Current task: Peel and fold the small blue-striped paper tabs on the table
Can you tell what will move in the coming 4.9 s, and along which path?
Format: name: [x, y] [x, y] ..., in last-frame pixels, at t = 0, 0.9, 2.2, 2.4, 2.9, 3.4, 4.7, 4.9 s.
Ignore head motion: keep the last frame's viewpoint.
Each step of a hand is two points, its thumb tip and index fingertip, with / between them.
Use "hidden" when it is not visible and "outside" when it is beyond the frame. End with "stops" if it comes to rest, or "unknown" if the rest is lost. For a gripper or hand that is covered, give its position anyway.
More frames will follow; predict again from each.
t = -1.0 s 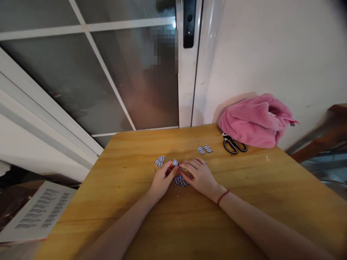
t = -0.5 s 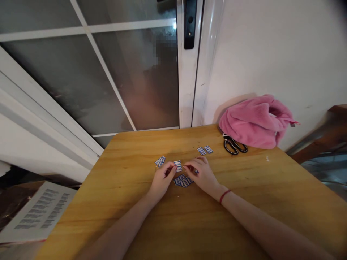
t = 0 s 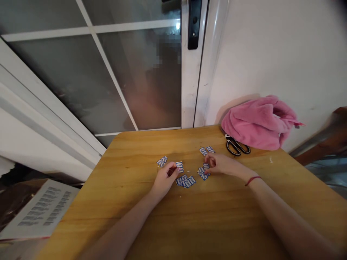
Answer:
blue-striped paper tab: [205, 167] [199, 166] [193, 173] [193, 173] [199, 173] stops
right hand: [205, 172]/[206, 164] [197, 171]/[198, 164] [186, 179]/[187, 172] [185, 179]/[187, 175] [186, 172]/[186, 172] [187, 171]/[182, 170] [197, 158]/[195, 158] [196, 164]/[196, 163]

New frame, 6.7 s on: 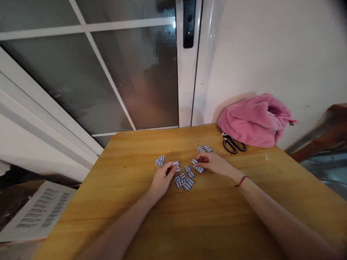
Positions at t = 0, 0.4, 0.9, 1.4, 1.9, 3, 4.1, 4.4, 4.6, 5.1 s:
blue-striped paper tab: [197, 165] [193, 164] [185, 164] [184, 162] [188, 160] hidden hidden hidden hidden hidden
right hand: [195, 166]/[196, 164] [192, 166]/[192, 161] [187, 165]/[188, 158] [187, 163]/[189, 155] [188, 164]/[189, 161] [190, 175]/[192, 178] [184, 168]/[183, 171] [187, 183]/[188, 175] [190, 185]/[190, 176] [190, 175]/[192, 176]

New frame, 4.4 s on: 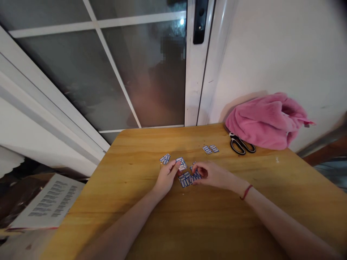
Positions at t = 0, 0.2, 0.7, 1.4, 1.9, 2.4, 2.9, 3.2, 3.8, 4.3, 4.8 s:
blue-striped paper tab: [181, 164] [182, 165] [183, 165] [182, 165] [182, 166] [183, 166] [185, 165] [186, 166] [187, 167] [187, 166] [189, 169]
left hand: [181, 162]/[182, 169] [182, 162]/[181, 171] [182, 163]/[182, 172] [183, 164]/[183, 172] [185, 166]/[185, 172] [186, 168]/[180, 172] [185, 166]/[177, 169] [186, 168]/[176, 169] [183, 163]/[186, 166] [189, 170]/[183, 172] [186, 168]/[182, 172]
right hand: [193, 183]/[194, 174] [196, 184]/[196, 175] [196, 175]/[198, 176] [200, 172]/[192, 165] [192, 167]/[191, 159] [187, 170]/[188, 170] [190, 167]/[192, 169] [190, 166]/[191, 167] [190, 166]/[190, 168] [190, 167]/[191, 168] [190, 167]/[190, 171]

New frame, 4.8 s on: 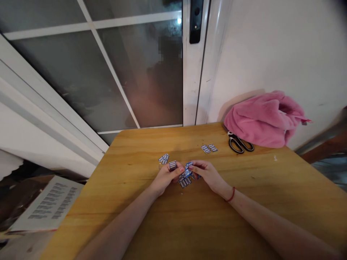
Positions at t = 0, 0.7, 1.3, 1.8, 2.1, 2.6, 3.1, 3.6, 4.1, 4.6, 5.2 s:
left hand: [184, 168]/[181, 172] [181, 163]/[179, 168] [180, 164]/[186, 164] [184, 172]/[190, 160] [186, 173]/[191, 159] [184, 168]/[185, 169] [185, 170]/[185, 170] stops

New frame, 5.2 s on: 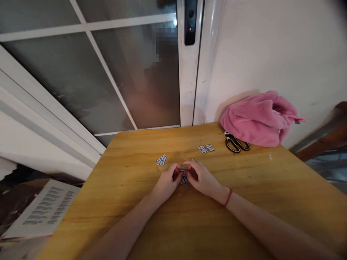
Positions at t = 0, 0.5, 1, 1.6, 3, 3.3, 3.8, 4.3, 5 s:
blue-striped paper tab: [183, 170] [184, 172] [183, 172] [181, 170] [180, 168] [181, 166] [197, 151] stops
left hand: [183, 173]/[182, 173] [183, 173]/[183, 173] [183, 173]/[183, 173] [181, 170]/[180, 172] [181, 167]/[178, 171] [181, 166]/[179, 167] stops
right hand: [189, 173]/[183, 167] [191, 172]/[184, 166] [190, 173]/[183, 168] [187, 173]/[186, 174] [185, 169]/[185, 170] [186, 166]/[185, 169] [202, 151]/[202, 154] stops

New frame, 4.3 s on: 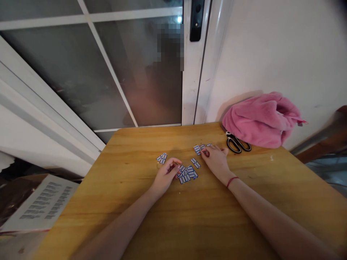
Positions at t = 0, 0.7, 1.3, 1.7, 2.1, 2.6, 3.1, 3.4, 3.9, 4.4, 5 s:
blue-striped paper tab: [195, 163] [195, 163] [195, 163] [195, 163] [194, 162] [195, 161] [195, 162] [195, 162] [192, 159] [187, 160] [185, 163]
blue-striped paper tab: hidden hidden hidden hidden hidden [179, 171] [177, 170] [177, 170] [178, 164] stops
left hand: [181, 165]/[181, 165] [181, 165]/[181, 166] [182, 165]/[182, 166] [179, 165]/[181, 165] [177, 168]/[179, 166] [180, 172]/[178, 170] [179, 171]/[178, 169] [177, 172]/[180, 167] [177, 165]/[178, 165] stops
right hand: [203, 150]/[203, 154] [204, 151]/[203, 154] [203, 152]/[198, 151] [203, 151]/[198, 149] [194, 161]/[198, 158] [196, 162]/[195, 161] [197, 162]/[195, 161] [197, 162]/[194, 159] [192, 160]/[193, 159] [189, 163]/[192, 164] [190, 163]/[186, 160]

